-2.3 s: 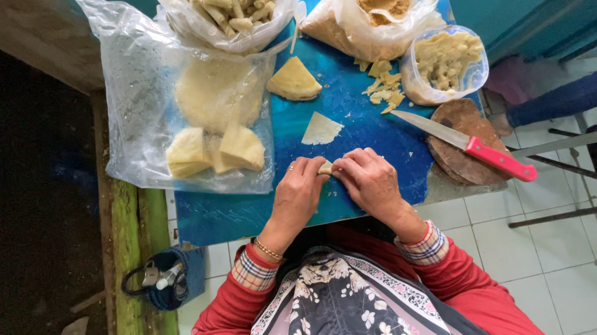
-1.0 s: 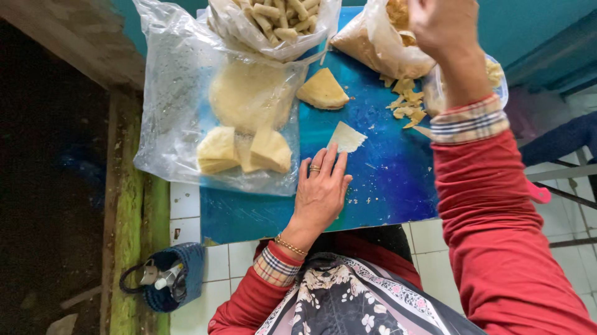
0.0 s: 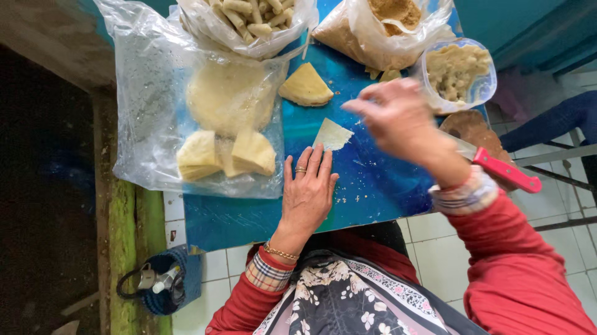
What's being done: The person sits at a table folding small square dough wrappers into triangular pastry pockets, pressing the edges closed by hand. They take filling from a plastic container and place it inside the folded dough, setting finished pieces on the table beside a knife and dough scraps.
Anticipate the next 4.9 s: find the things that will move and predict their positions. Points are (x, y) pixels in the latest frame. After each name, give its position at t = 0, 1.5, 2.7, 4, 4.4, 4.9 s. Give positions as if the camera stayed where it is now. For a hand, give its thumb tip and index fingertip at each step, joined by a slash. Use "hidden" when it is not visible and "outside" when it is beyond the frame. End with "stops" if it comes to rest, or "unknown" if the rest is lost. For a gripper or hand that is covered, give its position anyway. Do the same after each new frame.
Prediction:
thin triangular dough wrapper: (332, 136) (332, 136) (332, 136) (326, 127) (329, 153) (332, 153)
small plastic spoon: hidden (344, 122) (404, 22) stops
left hand: (335, 176)/(327, 151) (326, 166)/(322, 146) (315, 141)/(307, 136) (317, 130)/(314, 130) (319, 155)/(319, 154) (325, 168)/(325, 160)
right hand: (371, 119)/(353, 109) (365, 116)/(361, 114) (411, 28)/(412, 14) (324, 136)/(323, 130) (326, 158)/(331, 151) (332, 160)/(332, 156)

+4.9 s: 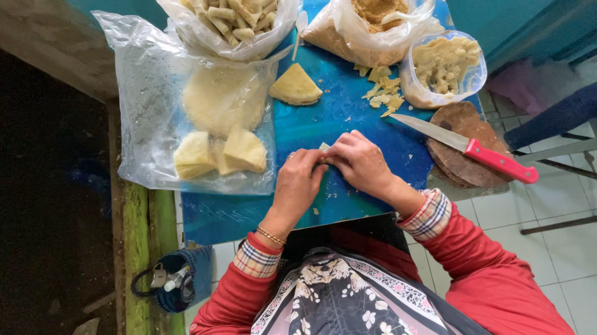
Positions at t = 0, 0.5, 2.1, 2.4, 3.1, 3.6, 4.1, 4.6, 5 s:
thin triangular dough wrapper: (324, 150) (325, 149) (320, 79) (306, 65) (276, 35) (256, 14) (331, 150) (330, 164) (334, 168)
left hand: (324, 166)/(323, 158) (323, 151)/(319, 152) (315, 129)/(322, 137) (326, 132)/(327, 137) (296, 94)/(310, 84) (247, 30)/(266, 20) (324, 152)/(325, 139) (333, 177)/(330, 172) (333, 178)/(330, 177)
right hand: (331, 158)/(330, 154) (330, 157)/(332, 154) (331, 89)/(324, 83) outside (275, 2)/outside (267, 14)/(274, 12) (347, 162)/(346, 158) (343, 176)/(339, 169) (354, 169)/(345, 160)

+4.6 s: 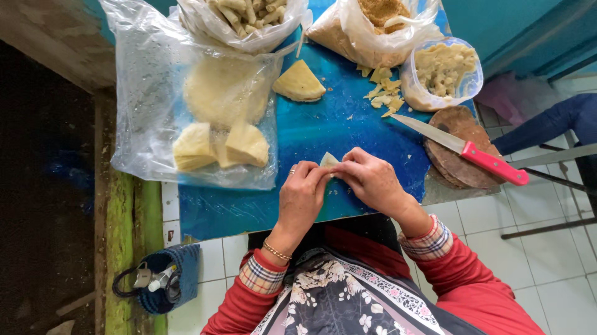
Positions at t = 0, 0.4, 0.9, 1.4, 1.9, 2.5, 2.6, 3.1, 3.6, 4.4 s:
left hand: (329, 177)/(327, 171) (330, 177)/(326, 177) (333, 176)/(329, 176) (333, 176)/(328, 175) (330, 175)/(325, 167) (326, 177)/(325, 168) (325, 174)/(325, 170) (322, 168)/(319, 165) (322, 166)/(323, 153) (314, 160)/(318, 144)
right hand: (339, 176)/(336, 168) (351, 169)/(342, 160) (446, 101)/(454, 97) (341, 183)/(328, 151) (340, 176)/(340, 170) (335, 171)/(337, 165) (335, 172)/(338, 166) (335, 165)/(338, 161) (341, 163)/(332, 149) outside

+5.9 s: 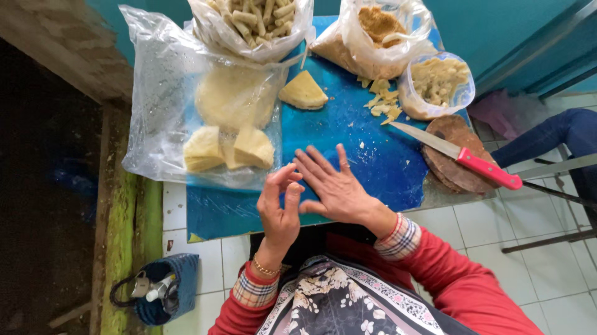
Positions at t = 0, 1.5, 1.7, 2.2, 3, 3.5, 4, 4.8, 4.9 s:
small stack of dough wrappers: hidden hidden hidden (307, 86) (336, 112) (319, 172) (316, 181) (327, 191) (327, 190)
thin triangular dough wrapper: hidden hidden hidden hidden hidden (351, 141) (334, 146) stops
left hand: (294, 184)/(292, 167) (304, 186)/(305, 176) (307, 185)/(308, 177) (318, 176)/(320, 169) (325, 120)/(325, 113) (308, 167)/(312, 165) (314, 175)/(310, 176) (328, 189)/(323, 185) (326, 188)/(321, 184)
right hand: (306, 199)/(305, 152) (366, 88)/(365, 87) (334, 93)/(333, 85) (310, 83)/(309, 79) (342, 111)/(342, 106) (366, 132)/(362, 128) (339, 160)/(339, 145) (359, 173)/(359, 161) (366, 167)/(365, 156)

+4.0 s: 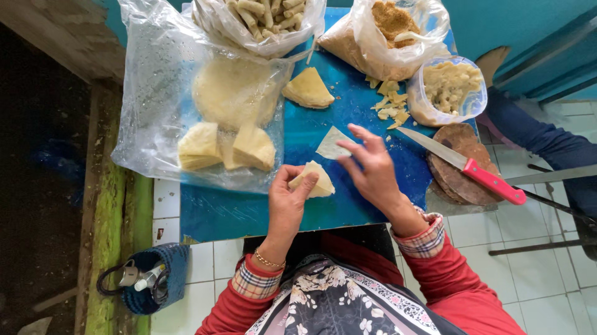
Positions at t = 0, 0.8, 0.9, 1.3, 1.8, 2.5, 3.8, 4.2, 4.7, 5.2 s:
small stack of dough wrappers: (314, 181) (325, 191) stops
thin triangular dough wrapper: (334, 145) (334, 145) (334, 145) (334, 145) (334, 145) (334, 145) (336, 128) stops
thin triangular dough wrapper: hidden (357, 177) (364, 173) (369, 168) (362, 163) (342, 160) stops
left hand: (312, 174)/(308, 174) (326, 189)/(321, 185) (323, 188)/(319, 184) stops
right hand: (339, 161)/(340, 145) (358, 174)/(358, 161) (366, 169)/(365, 157) (361, 174)/(361, 162) (368, 151)/(371, 147) (351, 147)/(350, 140) (342, 114)/(338, 111) (343, 147)/(345, 143) (341, 148)/(344, 140) (346, 152)/(351, 146)

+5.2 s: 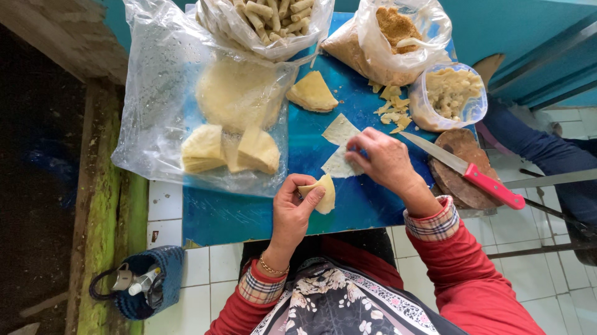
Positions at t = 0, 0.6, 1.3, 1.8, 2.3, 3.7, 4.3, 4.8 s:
thin triangular dough wrapper: (340, 165) (339, 143) stops
thin triangular dough wrapper: hidden hidden hidden hidden hidden hidden (357, 160) (334, 162)
left hand: (321, 190)/(316, 185) (322, 191)/(316, 185) (317, 188)/(321, 182) (321, 197)/(316, 189) (326, 201)/(322, 194) (327, 204)/(320, 196) (297, 190)/(296, 184) (300, 191)/(297, 185)
right hand: (347, 156)/(351, 150) (346, 136)/(348, 130) (329, 196)/(333, 184) (327, 208)/(333, 198) (335, 204)/(332, 201) (338, 202)/(332, 199) (375, 154)/(370, 149) (344, 173)/(340, 166)

